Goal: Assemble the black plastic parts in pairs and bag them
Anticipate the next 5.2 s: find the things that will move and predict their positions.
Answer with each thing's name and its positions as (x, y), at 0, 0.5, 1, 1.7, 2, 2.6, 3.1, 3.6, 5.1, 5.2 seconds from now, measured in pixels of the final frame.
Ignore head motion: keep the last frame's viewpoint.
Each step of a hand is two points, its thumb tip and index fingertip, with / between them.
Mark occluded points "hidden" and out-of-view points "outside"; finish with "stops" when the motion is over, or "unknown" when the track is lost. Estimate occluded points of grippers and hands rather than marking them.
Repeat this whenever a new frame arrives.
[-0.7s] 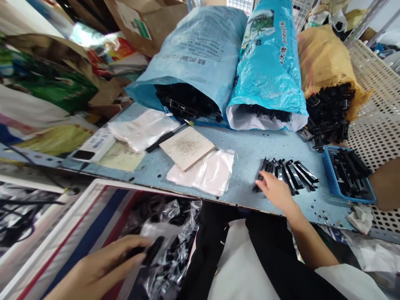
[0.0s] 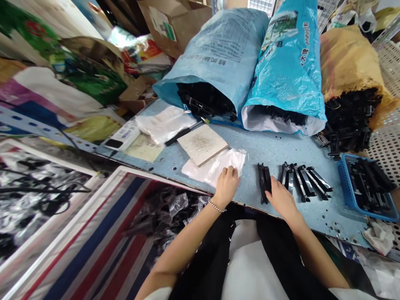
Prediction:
pair of black plastic parts: (265, 182) (260, 164) (249, 159) (235, 173) (162, 221) hidden hidden hidden hidden hidden
pair of black plastic parts: (287, 178) (287, 178) (287, 178) (287, 178) (290, 181) (266, 169) (259, 165) (255, 157) hidden hidden
small clear plastic bag: (224, 166) (227, 167) (224, 168) (239, 170) (155, 215) hidden hidden hidden hidden hidden
left hand: (237, 177)/(236, 176) (232, 173)/(227, 176) (215, 172)/(224, 171) (234, 206)/(245, 194) (168, 227)/(172, 224) (221, 186)/(220, 187) (234, 173)/(228, 175) (218, 173)/(223, 174) unknown
right hand: (268, 191)/(269, 179) (262, 174)/(260, 174) (249, 169)/(248, 169) (236, 195)/(232, 190) (284, 187)/(286, 181) (261, 180)/(260, 179) (256, 177)/(251, 177) (254, 168)/(253, 169) (306, 191)/(308, 188) (301, 190)/(300, 188)

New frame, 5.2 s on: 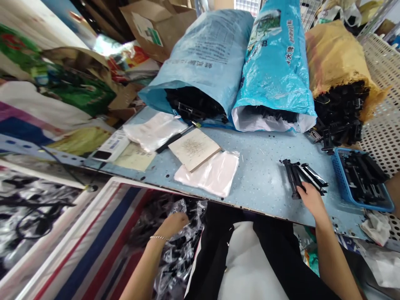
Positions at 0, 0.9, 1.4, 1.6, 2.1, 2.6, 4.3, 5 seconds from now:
pair of black plastic parts: (293, 178) (237, 153) (242, 170) (232, 188) (237, 185) (245, 188) hidden hidden
pair of black plastic parts: (313, 177) (313, 177) (313, 177) (313, 177) (313, 177) (313, 177) (298, 170) (244, 151)
small clear plastic bag: (214, 173) (219, 170) (220, 173) (222, 169) (220, 171) hidden hidden hidden
left hand: (189, 220)/(187, 225) (220, 174)/(218, 174) (208, 173)/(219, 163) (209, 177)/(220, 161) (205, 181)/(214, 167) (131, 174)/(137, 173) (216, 185)/(214, 185) (225, 171)/(220, 173)
right hand: (297, 187)/(296, 185) (240, 164)/(240, 166) (244, 180)/(242, 182) (238, 194)/(233, 200) (241, 193)/(238, 195) (249, 196)/(245, 198) (301, 181)/(298, 181) (243, 167)/(244, 167)

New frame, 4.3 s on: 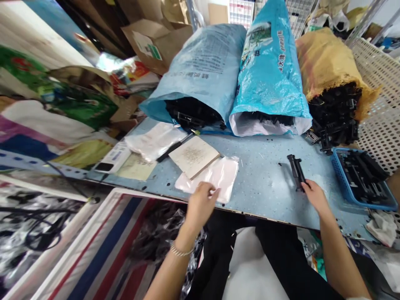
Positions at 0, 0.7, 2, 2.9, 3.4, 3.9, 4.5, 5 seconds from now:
pair of black plastic parts: (297, 172) (241, 156) (223, 179) hidden hidden hidden hidden hidden
left hand: (216, 191)/(214, 191) (225, 177)/(220, 179) (215, 193)/(226, 180) unknown
right hand: (301, 183)/(299, 182) (242, 172)/(243, 172) (230, 188)/(226, 190) (258, 157)/(255, 153) (263, 114)/(263, 108) (264, 124)/(265, 117) (273, 167)/(275, 172) (261, 200)/(265, 198)

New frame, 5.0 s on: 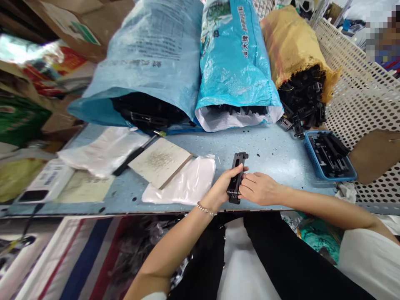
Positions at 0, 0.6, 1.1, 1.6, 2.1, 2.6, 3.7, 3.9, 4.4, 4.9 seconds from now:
pair of black plastic parts: (236, 178) (238, 184) (244, 189) (234, 168) (229, 167) (240, 176) (252, 181) stops
pair of black plastic parts: hidden hidden hidden hidden hidden hidden (248, 174) (239, 175) (241, 179) (237, 168)
left hand: (244, 164)/(247, 170) (247, 167)/(249, 175) (253, 172)/(254, 182) (243, 173)/(235, 161) (235, 160)/(230, 159) (234, 168)/(234, 159) (252, 172)/(243, 164) (243, 169)/(241, 166) (246, 172)/(241, 167) (238, 161)/(238, 165)
right hand: (238, 197)/(244, 194) (240, 203)/(245, 196) (242, 210)/(251, 200) (233, 185)/(241, 194) (233, 178)/(238, 189) (239, 94)/(239, 93) (251, 154)/(251, 166) (247, 163)/(252, 165) (246, 165)/(253, 167) (236, 200)/(242, 193)

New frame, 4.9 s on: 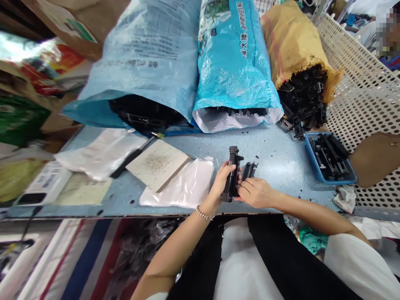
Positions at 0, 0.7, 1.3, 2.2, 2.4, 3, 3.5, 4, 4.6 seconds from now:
pair of black plastic parts: (233, 173) (240, 180) (243, 181) (249, 186) stops
pair of black plastic parts: hidden hidden (246, 167) (225, 178) (237, 185) (238, 194) stops
pair of black plastic parts: hidden hidden hidden hidden hidden (242, 153) (238, 168) (224, 170) (222, 168)
left hand: (236, 165)/(236, 168) (239, 173)/(236, 165) (245, 162)/(243, 155) (226, 167)/(226, 164) (232, 176)/(231, 166) (247, 156)/(239, 147) (244, 164)/(241, 159) (224, 164)/(224, 162) (222, 155)/(224, 156)
right hand: (233, 203)/(239, 196) (248, 112)/(249, 116) (254, 158)/(255, 158) (239, 155)/(240, 158) (255, 110)/(255, 110) (250, 168)/(247, 165) (244, 156)/(247, 156) (235, 176)/(238, 183) (227, 188)/(232, 185)

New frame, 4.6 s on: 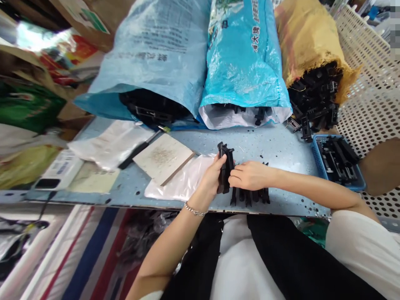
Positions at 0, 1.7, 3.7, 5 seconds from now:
pair of black plastic parts: hidden (240, 168) (230, 173) (209, 153)
left hand: (226, 155)/(228, 155) (243, 158)/(243, 151) (221, 170)/(222, 163) (199, 184)/(192, 179)
right hand: (229, 188)/(235, 185) (254, 163)/(254, 157) (233, 196)/(233, 183) (216, 165)/(208, 167)

